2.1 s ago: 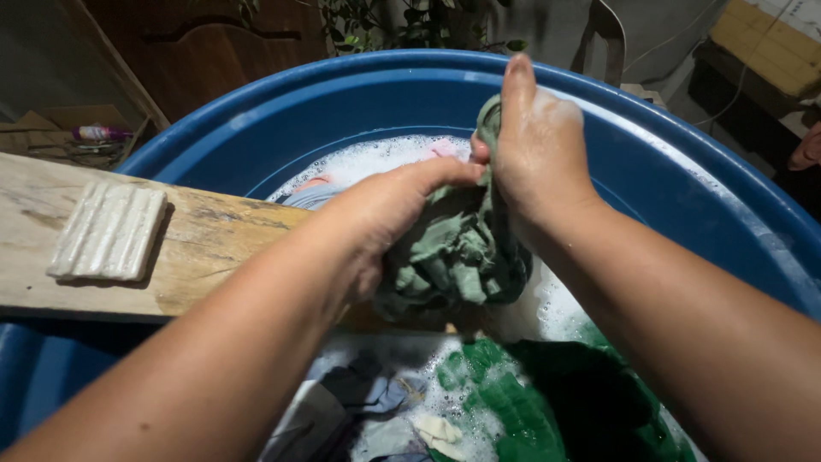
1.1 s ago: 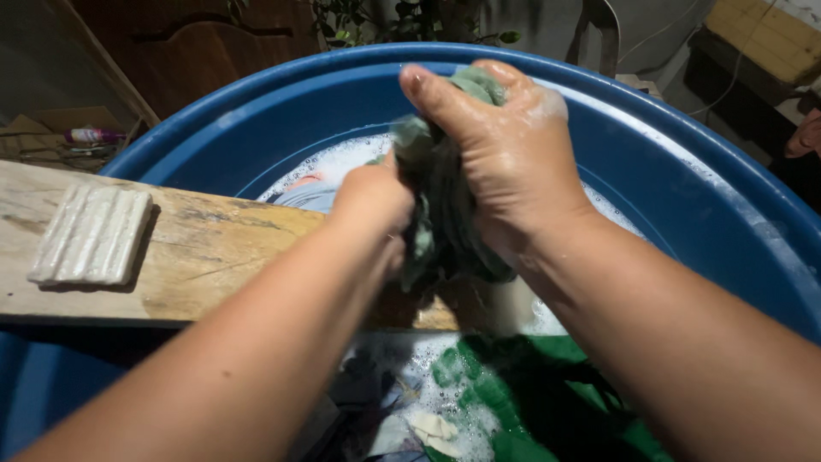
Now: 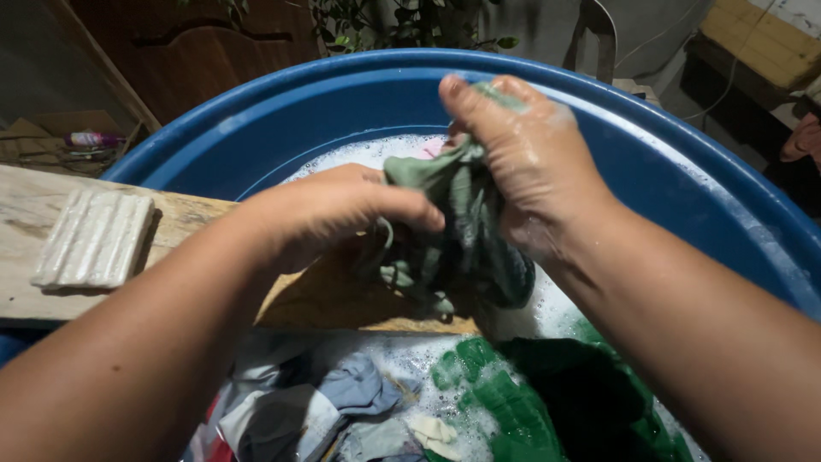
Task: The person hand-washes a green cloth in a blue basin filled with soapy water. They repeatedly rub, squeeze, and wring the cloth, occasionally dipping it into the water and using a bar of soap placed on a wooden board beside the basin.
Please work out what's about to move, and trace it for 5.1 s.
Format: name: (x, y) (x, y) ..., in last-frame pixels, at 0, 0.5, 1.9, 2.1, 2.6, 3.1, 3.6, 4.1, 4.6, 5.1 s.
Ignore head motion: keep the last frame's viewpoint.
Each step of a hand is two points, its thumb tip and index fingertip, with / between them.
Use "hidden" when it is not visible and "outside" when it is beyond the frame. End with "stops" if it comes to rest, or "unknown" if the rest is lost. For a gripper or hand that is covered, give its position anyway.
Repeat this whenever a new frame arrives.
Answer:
sage green cloth: (455, 218) (447, 219) (462, 222) (443, 197) (434, 209) (458, 243) (433, 201) (434, 191) (448, 216) (463, 242)
left hand: (432, 221)/(434, 235) (399, 156)/(422, 182) (445, 168)/(428, 188) (408, 84)/(435, 112) (331, 125)/(364, 162) (416, 164)/(426, 214) (425, 135)/(434, 173) (361, 141)/(385, 199) (393, 146)/(414, 195) (381, 44)/(404, 107)
right hand: (452, 79)/(470, 109) (468, 82)/(442, 96) (434, 40)/(413, 95) (418, 126)/(402, 116) (442, 161)/(428, 136) (444, 33)/(462, 122) (455, 97)/(458, 117) (428, 130)/(417, 105) (466, 42)/(456, 113) (438, 144)/(445, 143)

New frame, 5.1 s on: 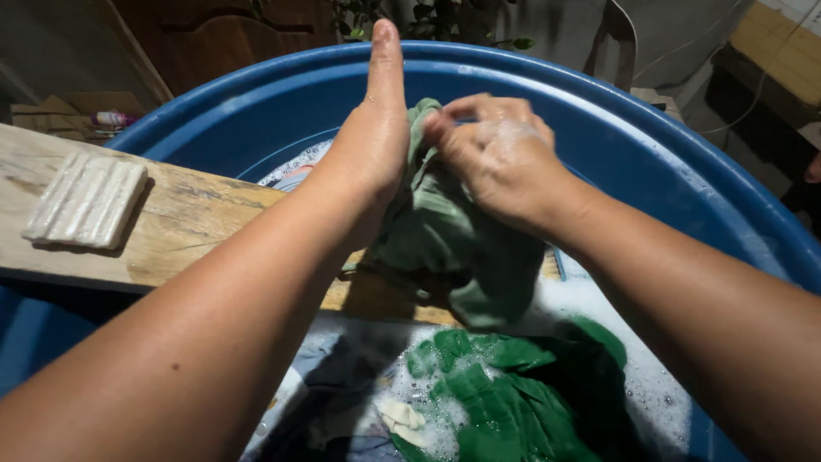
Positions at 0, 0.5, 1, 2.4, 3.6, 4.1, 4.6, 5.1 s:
sage green cloth: (455, 231) (463, 230) (466, 241) (445, 224) (415, 180) (426, 202) (404, 144) (412, 170)
left hand: (382, 23)/(410, 92) (456, 199)/(458, 211) (452, 229)/(444, 244) (420, 119)/(440, 177) (405, 126)/(436, 149) (426, 89)/(468, 164) (368, 60)/(389, 76) (416, 118)/(426, 124)
right hand: (436, 129)/(447, 130) (429, 112)/(446, 141) (455, 23)/(447, 111) outside/(450, 103) (384, 55)/(411, 117) (452, 30)/(436, 109) (461, 205)/(459, 210) (381, 28)/(414, 70)

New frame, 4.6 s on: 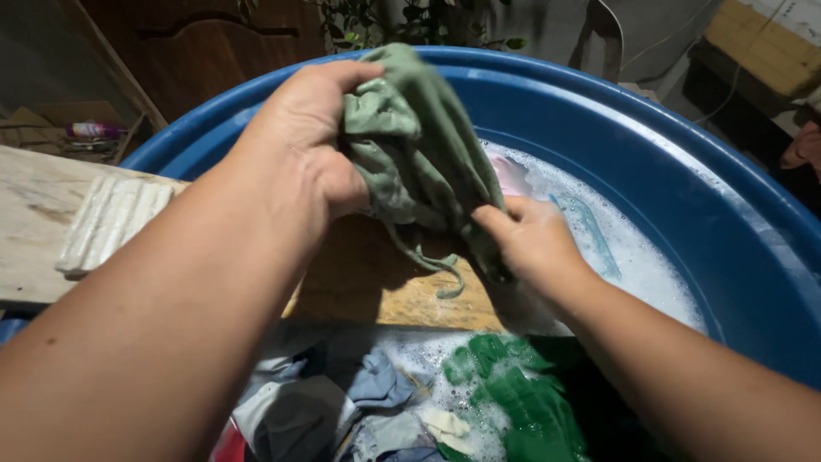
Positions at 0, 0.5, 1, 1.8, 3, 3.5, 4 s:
sage green cloth: (417, 154) (433, 179) (429, 194) (434, 248) (437, 183) (439, 216) (408, 192)
left hand: (381, 75)/(403, 89) (427, 128)/(438, 133) (393, 137)/(378, 150) (439, 236)/(412, 239) (371, 101)/(392, 141) (444, 133)/(470, 190) (382, 71)/(406, 92)
right hand: (474, 209)/(469, 214) (414, 47)/(441, 84) (503, 106)/(497, 127) (484, 244)/(478, 215) (446, 117)/(442, 107) outside/(465, 103) (482, 197)/(477, 172)

